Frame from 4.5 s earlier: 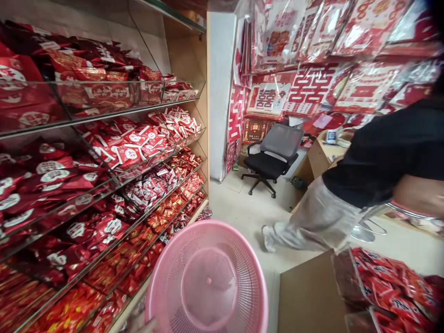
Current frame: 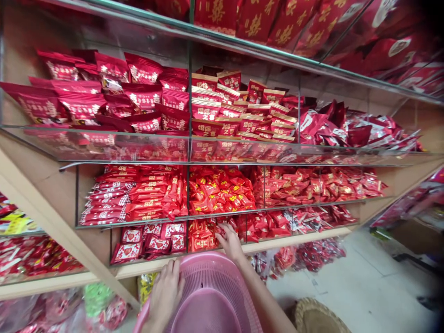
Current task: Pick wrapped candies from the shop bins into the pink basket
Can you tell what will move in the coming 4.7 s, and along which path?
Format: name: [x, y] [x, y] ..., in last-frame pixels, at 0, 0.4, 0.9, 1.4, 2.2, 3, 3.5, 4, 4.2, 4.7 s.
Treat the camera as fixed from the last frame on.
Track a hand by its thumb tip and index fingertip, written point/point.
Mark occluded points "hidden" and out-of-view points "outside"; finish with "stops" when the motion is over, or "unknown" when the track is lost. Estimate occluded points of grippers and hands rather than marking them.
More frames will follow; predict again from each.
pink plastic basket: [203, 313] [205, 311] [208, 315] [208, 316] [207, 310] [208, 307] [208, 307] [208, 311] [208, 313] [211, 317]
red and white candy packet: [223, 225] [227, 225] [237, 224] [235, 230] hidden hidden hidden hidden hidden hidden
right hand: [219, 233]/[217, 224] [227, 226]/[226, 228] [238, 224]/[240, 231] [241, 223]/[242, 234] [224, 224]/[230, 216] [246, 212]/[244, 205] [247, 191]/[235, 174] [239, 193]/[231, 177] [239, 194]/[230, 176] [240, 194]/[232, 173]

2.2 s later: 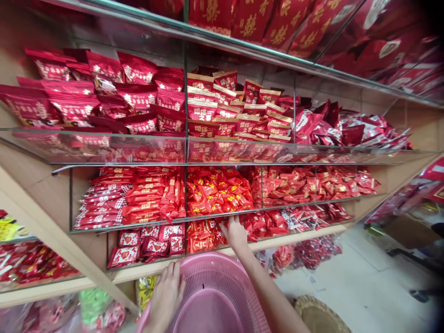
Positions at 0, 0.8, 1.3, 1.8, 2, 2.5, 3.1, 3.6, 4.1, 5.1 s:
pink plastic basket: [206, 312] [208, 308] [207, 308] [207, 313] [208, 315] [210, 319] [209, 327] [210, 332] outside outside
handful of red and gold candies: hidden hidden hidden hidden hidden hidden hidden [234, 183] [238, 183] outside
right hand: [222, 224]/[228, 216] [243, 212]/[242, 205] [245, 191]/[232, 174] [237, 193]/[229, 177] [237, 194]/[227, 177] [237, 194]/[229, 173] [238, 194]/[231, 183] [239, 198]/[233, 188] [237, 192]/[232, 182] outside

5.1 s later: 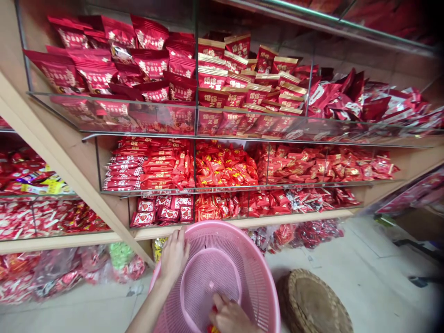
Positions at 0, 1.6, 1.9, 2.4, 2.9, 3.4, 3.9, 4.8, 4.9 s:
pink plastic basket: [213, 284] [211, 268] [212, 268] [211, 269] [211, 269] [212, 272] [213, 275] [212, 280] [212, 280]
handful of red and gold candies: [214, 321] hidden hidden hidden hidden hidden [234, 303] stops
handful of red and gold candies: hidden hidden hidden [230, 169] [230, 172] [233, 171] [244, 169] [218, 260] [217, 263]
right hand: [214, 325]/[213, 323] [233, 288]/[227, 282] [241, 185]/[237, 174] [220, 179]/[228, 167] [224, 177]/[226, 167] [226, 174]/[228, 165] [236, 170]/[238, 163] [190, 320]/[191, 317] [190, 319]/[192, 317]

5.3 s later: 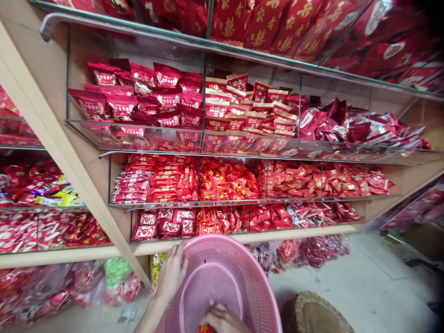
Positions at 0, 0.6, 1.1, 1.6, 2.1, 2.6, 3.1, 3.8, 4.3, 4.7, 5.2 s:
handful of red and gold candies: hidden [213, 184] [213, 184] [215, 185] [213, 185] [214, 189] [214, 190] [217, 187] [232, 248] outside outside
left hand: [185, 255]/[187, 241] [181, 254]/[186, 242] [176, 262]/[179, 249] stops
right hand: outside/[199, 329] [222, 320]/[217, 309] [209, 196]/[216, 174] [206, 199]/[213, 181] [205, 199]/[209, 182] [202, 200]/[210, 184] [203, 201]/[210, 185] [206, 195]/[213, 185] [228, 258]/[234, 245] outside outside

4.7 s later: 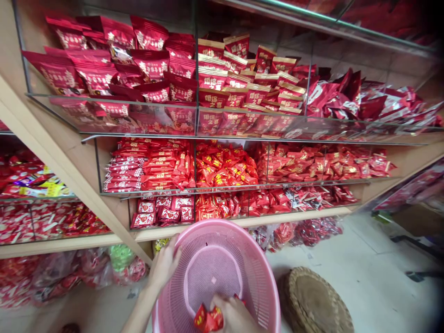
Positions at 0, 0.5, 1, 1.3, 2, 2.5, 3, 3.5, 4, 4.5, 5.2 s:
pink plastic basket: [215, 280] [215, 281] [215, 281] [216, 280] [215, 278] [214, 274] [215, 270] [215, 267] [213, 261] [214, 263] [215, 267]
handful of red and gold candies: [212, 318] [218, 326] [217, 292] [205, 301] [224, 294] [225, 302] stops
right hand: outside/[213, 318] [223, 320]/[218, 319] [210, 297]/[213, 285] [200, 307]/[199, 295] [225, 299]/[219, 291] [221, 270]/[219, 259] [242, 167]/[248, 155] [211, 161]/[214, 142] [210, 164]/[214, 148] [213, 165]/[216, 151] [216, 168]/[217, 154]

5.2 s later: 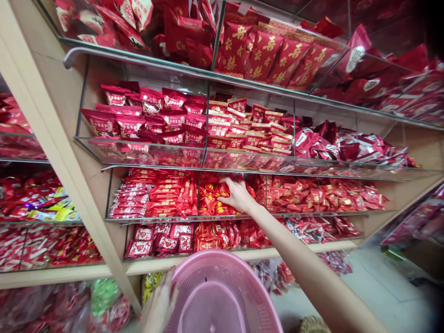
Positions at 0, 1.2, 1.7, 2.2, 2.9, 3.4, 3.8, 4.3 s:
pink plastic basket: [214, 312] [215, 324] [215, 324] [215, 325] [215, 328] [214, 327] [215, 324] [214, 320]
handful of red and gold candies: [225, 190] [245, 243] [239, 307] outside outside outside outside hidden
right hand: [219, 196]/[219, 182] [238, 251]/[237, 231] unknown

